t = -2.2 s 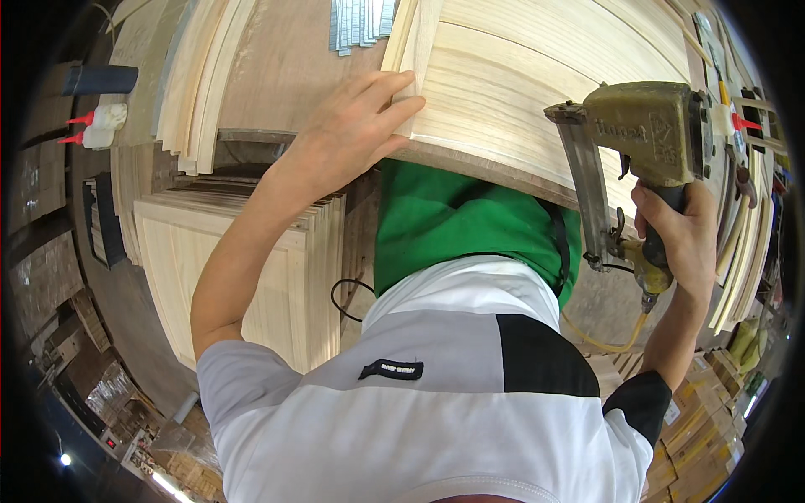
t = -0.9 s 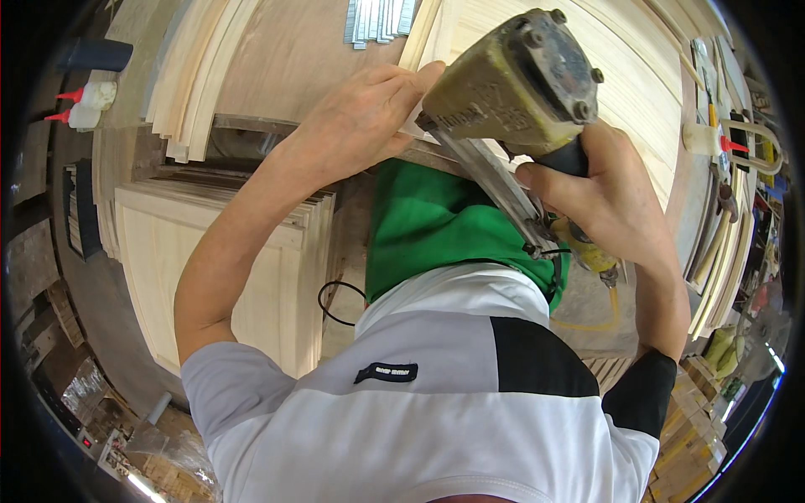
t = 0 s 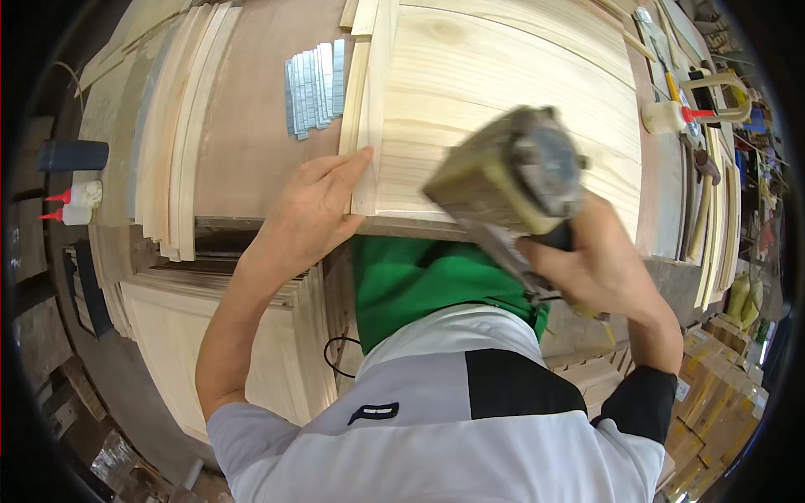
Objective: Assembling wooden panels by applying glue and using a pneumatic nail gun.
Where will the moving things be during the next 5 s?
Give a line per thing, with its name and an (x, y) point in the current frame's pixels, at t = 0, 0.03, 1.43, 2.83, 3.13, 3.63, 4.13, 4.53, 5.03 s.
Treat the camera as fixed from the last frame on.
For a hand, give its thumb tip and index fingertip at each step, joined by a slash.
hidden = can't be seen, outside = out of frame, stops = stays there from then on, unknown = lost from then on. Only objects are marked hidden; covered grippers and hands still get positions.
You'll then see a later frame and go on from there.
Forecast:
pneumatic nail gun: (518, 201) (530, 197) (573, 177) outside outside outside outside (458, 27) (449, 70)
left hand: (352, 210)/(367, 157) (354, 211)/(368, 159) (390, 79)/(400, 58) (292, 53)/(282, 39) (297, 57)/(284, 42) (295, 53)/(285, 43) (290, 51)/(283, 38) (271, 52)/(273, 40) (263, 47)/(268, 42)
right hand: (510, 247)/(509, 205) (530, 241)/(533, 204) (576, 211)/(580, 188) outside outside outside outside (450, 30)/(468, 28) (455, 99)/(472, 90)

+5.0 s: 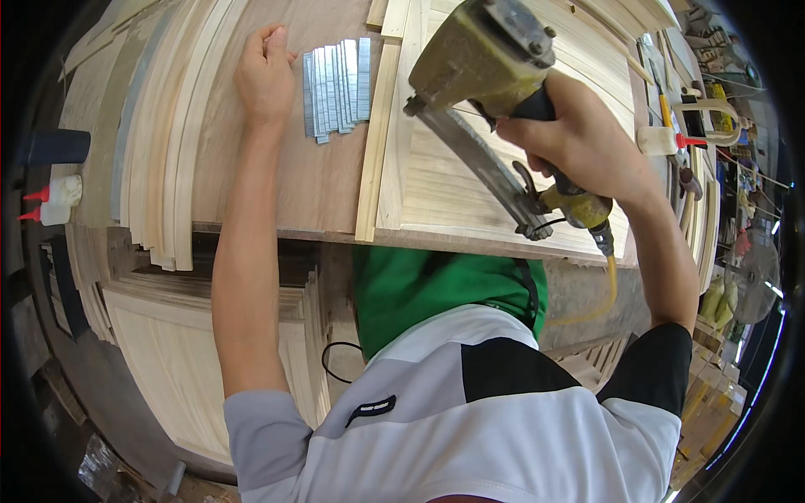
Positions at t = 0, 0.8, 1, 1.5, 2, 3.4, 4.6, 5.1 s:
pneumatic nail gun: (497, 94) (634, 191) (672, 226) (665, 235) (665, 241) (666, 233) (663, 240) (664, 242)
long wooden strip: hidden hidden hidden (192, 97) (192, 97) (234, 72) (543, 28) (528, 12)
left hand: (278, 34)/(281, 30) (263, 41)/(270, 36) (260, 37)/(262, 32) (173, 125)/(158, 117) (169, 159)/(149, 154) (220, 98)/(227, 88) (539, 27)/(552, 18) (513, 1)/outside
right hand: (504, 127)/(513, 116) (634, 220)/(637, 215) (669, 235)/(671, 238) (666, 241)/(664, 248) (665, 245)/(662, 253) (665, 236)/(662, 244) (661, 245)/(659, 256) (660, 247)/(660, 257)

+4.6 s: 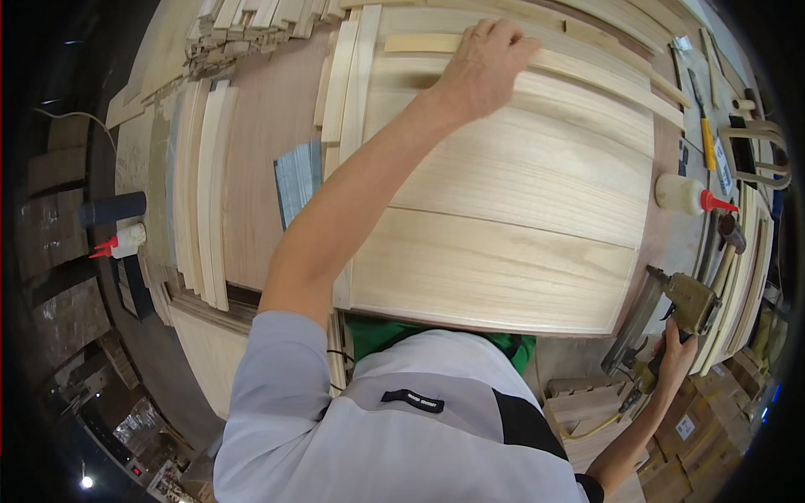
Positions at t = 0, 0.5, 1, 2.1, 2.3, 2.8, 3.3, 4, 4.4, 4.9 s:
pneumatic nail gun: (679, 314) (680, 316) (679, 318) (710, 141) (694, 108) (707, 113) (576, 13) outside (591, 22) (603, 32)
long wooden strip: (541, 58) (535, 31) (538, 28) (541, 32) (539, 23) (538, 28) (500, 17) (507, 26) (510, 16) (494, 20)
left hand: (520, 67)/(536, 51) (501, 29)/(510, 15) (497, 23)/(504, 16) (575, 48)/(575, 36) (576, 49)/(568, 35) (577, 55)/(569, 38) (404, 19)/(389, 4) (408, 15)/outside (408, 16)/outside (363, 11)/outside
right hand: (674, 321)/(671, 331) (673, 322)/(672, 332) (671, 325)/(669, 330) (707, 144)/(703, 153) (690, 98)/(688, 114) (705, 115)/(701, 127) (569, 22)/(580, 36) outside (574, 20)/(586, 31) (593, 33)/(606, 48)

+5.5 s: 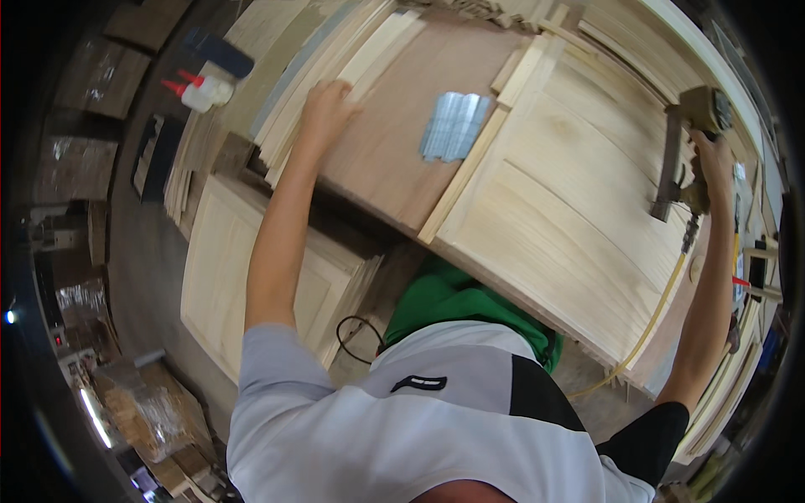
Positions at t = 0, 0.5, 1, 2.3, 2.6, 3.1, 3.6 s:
pneumatic nail gun: (698, 132) (750, 216) (705, 403) (673, 411) (669, 414) (663, 423) (650, 403)
long wooden strip: (352, 94) (335, 80) (563, 267) (553, 296) (552, 295) (555, 296) (575, 302)
left hand: (359, 103)/(347, 87) (341, 66)/(352, 55) (581, 293)/(597, 280) (564, 315)/(582, 307) (562, 314)/(578, 306) (562, 306)/(581, 299) (593, 324)/(617, 317)
right hand: (695, 132)/(699, 148) (745, 221)/(738, 235) (699, 412)/(693, 415) (662, 417)/(661, 418) (657, 422)/(654, 425) (652, 427)/(651, 429) (638, 409)/(635, 414)

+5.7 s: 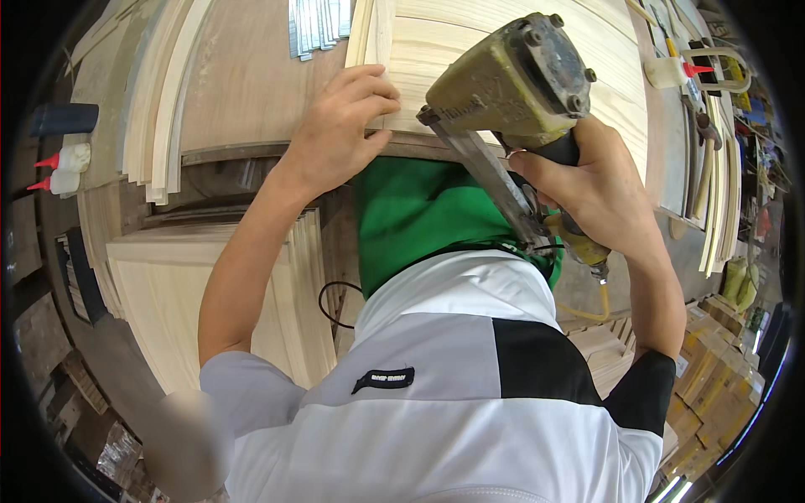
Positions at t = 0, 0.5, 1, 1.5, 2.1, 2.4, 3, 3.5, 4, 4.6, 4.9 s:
pneumatic nail gun: (516, 119) (530, 132) (646, 186) (688, 183) (687, 179) (685, 189) (683, 187) (686, 188) (687, 174) stops
long wooden strip: (535, 145) (522, 148) (504, 147) (510, 155) (524, 170) stops
wooden strip: hidden hidden hidden hidden hidden hidden hidden outside (550, 23) (536, 28) (627, 90)
left hand: (383, 129)/(392, 110) (378, 129)/(387, 111) (369, 131)/(384, 110) (345, 129)/(362, 108) (211, 29)/(206, 17) outside outside outside (550, 116)/(539, 114) (555, 5)/outside (637, 77)/(634, 53)
right hand: (527, 163)/(542, 143) (537, 172)/(549, 155) (637, 214)/(643, 215) (686, 192)/(685, 198) (689, 185)/(687, 196) (686, 193)/(685, 203) (684, 194)/(683, 200) (683, 193)/(682, 201) (685, 182)/(683, 191) stops

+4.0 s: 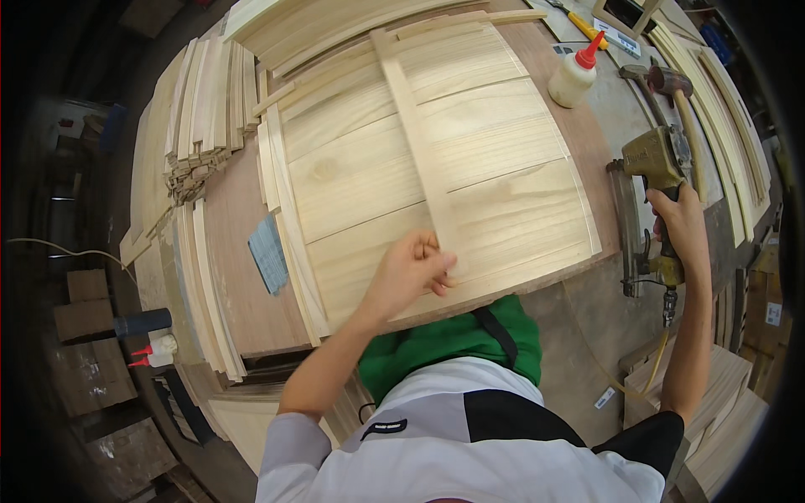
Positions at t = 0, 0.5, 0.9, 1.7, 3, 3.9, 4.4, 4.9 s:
pneumatic nail gun: (654, 176) (653, 176) (654, 177) (654, 176) (651, 176) (659, 185) (651, 158) (532, 6)
wooden strip: (418, 145) (425, 141) (540, 136) (548, 136) (541, 130) (545, 125) (544, 122) (544, 116)
white glue bottle with red nozzle: (572, 78) (572, 78) (572, 78) (572, 78) (567, 77) (608, 93) stops
left hand: (448, 253)/(443, 251) (426, 103)/(402, 94) (541, 111)/(527, 81) (549, 107)/(530, 83) (566, 95)/(545, 52) (537, 97)/(531, 73) stops
right hand: (653, 192)/(659, 200) (649, 190)/(657, 196) (650, 190)/(656, 196) (650, 192)/(656, 197) (648, 193)/(653, 197) (651, 196)/(659, 204) (648, 171)/(654, 178) outside/(535, 9)

